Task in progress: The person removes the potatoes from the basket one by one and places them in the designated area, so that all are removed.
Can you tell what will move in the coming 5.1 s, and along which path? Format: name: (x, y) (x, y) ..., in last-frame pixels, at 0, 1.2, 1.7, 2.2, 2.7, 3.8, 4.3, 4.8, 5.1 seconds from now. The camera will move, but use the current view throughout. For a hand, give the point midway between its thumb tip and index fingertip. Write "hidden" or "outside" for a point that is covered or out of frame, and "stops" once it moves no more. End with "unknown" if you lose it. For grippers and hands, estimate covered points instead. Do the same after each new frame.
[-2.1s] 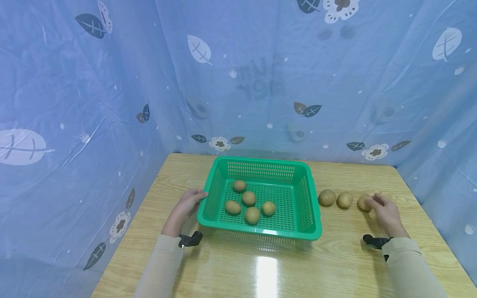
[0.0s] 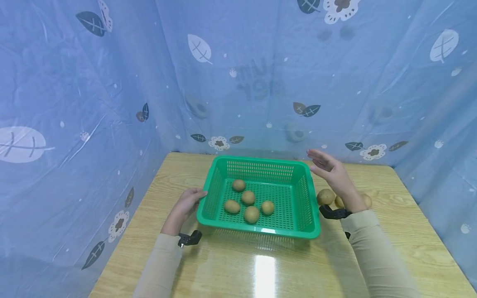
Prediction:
yellowish potato: (268, 208) (268, 208) (268, 208) (268, 208) (268, 208) (268, 208) (266, 202) (265, 189) (266, 184)
right hand: (312, 159) (270, 174) (265, 187) (264, 195) (264, 204) (266, 209) (265, 202) (263, 189) (264, 183)

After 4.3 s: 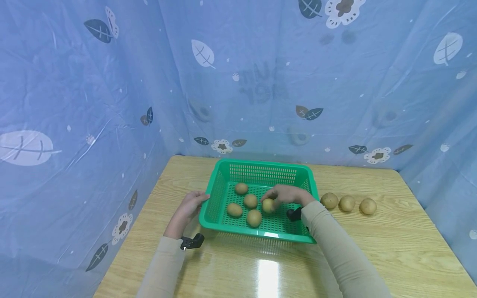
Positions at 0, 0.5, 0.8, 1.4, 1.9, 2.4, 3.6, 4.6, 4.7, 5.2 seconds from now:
yellowish potato: (268, 205) (267, 192) (268, 187) (284, 177) (305, 173) (334, 174) (383, 200) (386, 211) stops
right hand: (267, 206) (266, 193) (266, 186) (284, 175) (307, 169) (338, 172) (388, 196) (394, 205) stops

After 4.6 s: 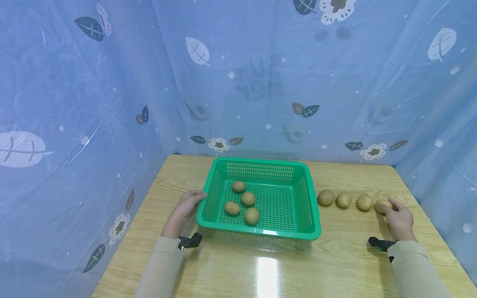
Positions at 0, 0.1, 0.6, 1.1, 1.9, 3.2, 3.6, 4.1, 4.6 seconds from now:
right hand: (390, 200) (390, 200) (393, 199) (400, 194) (350, 159) (253, 199) (250, 210) (251, 215) (250, 217)

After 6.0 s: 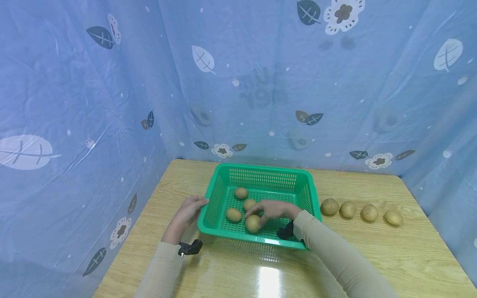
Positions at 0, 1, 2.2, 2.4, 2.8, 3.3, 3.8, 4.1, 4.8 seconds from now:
large round brown potato: (253, 223) (253, 209) (260, 193) (267, 190) (291, 184) (320, 188) (341, 205) (341, 214) (333, 228)
right hand: (252, 224) (251, 210) (259, 193) (267, 189) (292, 183) (323, 187) (345, 203) (345, 213) (335, 224)

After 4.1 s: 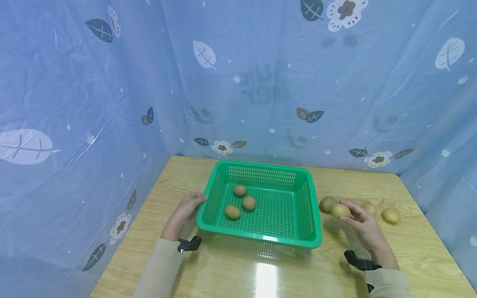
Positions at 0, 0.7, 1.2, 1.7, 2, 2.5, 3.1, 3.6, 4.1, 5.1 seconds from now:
large round brown potato: (341, 212) (332, 225) stops
right hand: (344, 210) (334, 222) (337, 222) (353, 212) (350, 203) (329, 186) (284, 170) (258, 177) (252, 192) (248, 202)

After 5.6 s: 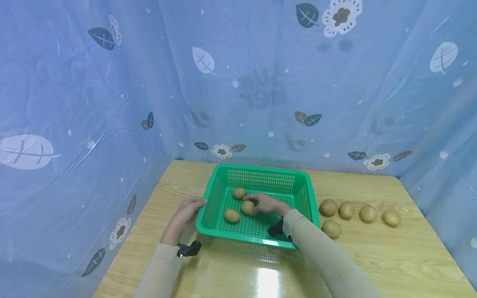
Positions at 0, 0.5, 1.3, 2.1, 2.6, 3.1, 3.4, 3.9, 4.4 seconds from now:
brown potato: (248, 208) (248, 211) (246, 207) (249, 196) (257, 182) (273, 179) (283, 179) (313, 181) (349, 197)
right hand: (247, 207) (246, 210) (245, 207) (248, 196) (258, 182) (273, 177) (285, 179) (316, 181) (353, 197)

